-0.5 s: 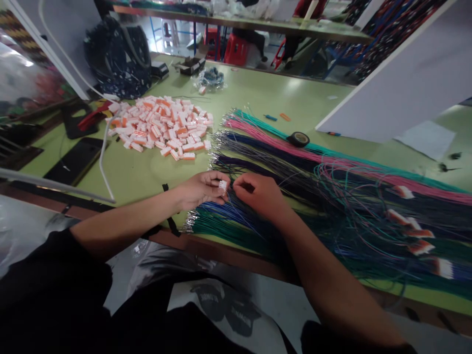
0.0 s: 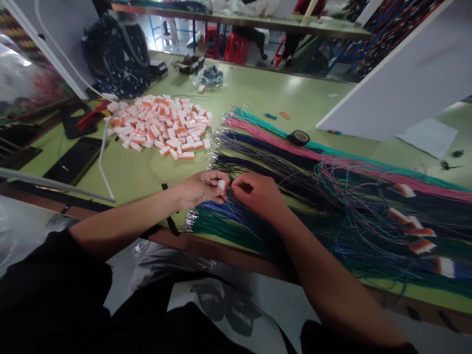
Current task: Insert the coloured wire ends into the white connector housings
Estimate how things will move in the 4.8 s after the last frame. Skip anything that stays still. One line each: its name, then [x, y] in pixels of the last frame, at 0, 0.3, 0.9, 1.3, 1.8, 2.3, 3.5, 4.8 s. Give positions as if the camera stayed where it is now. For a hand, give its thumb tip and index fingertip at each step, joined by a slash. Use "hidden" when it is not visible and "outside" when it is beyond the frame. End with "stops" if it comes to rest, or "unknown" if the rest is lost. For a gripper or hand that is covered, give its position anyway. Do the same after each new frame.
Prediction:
thin grey-green wire: [230, 187] [230, 187] [229, 188] [257, 198] [256, 198] [253, 195] hidden hidden
thin pink wire: hidden hidden hidden [282, 136] [302, 134] [274, 138] [249, 178] [277, 170]
right hand: [235, 188]/[234, 193] [234, 188]/[235, 193] [231, 190]/[232, 197] [285, 139]/[278, 141] [302, 131]/[298, 132] [275, 137]/[272, 142] [240, 180]/[238, 184] [312, 131]/[307, 136]

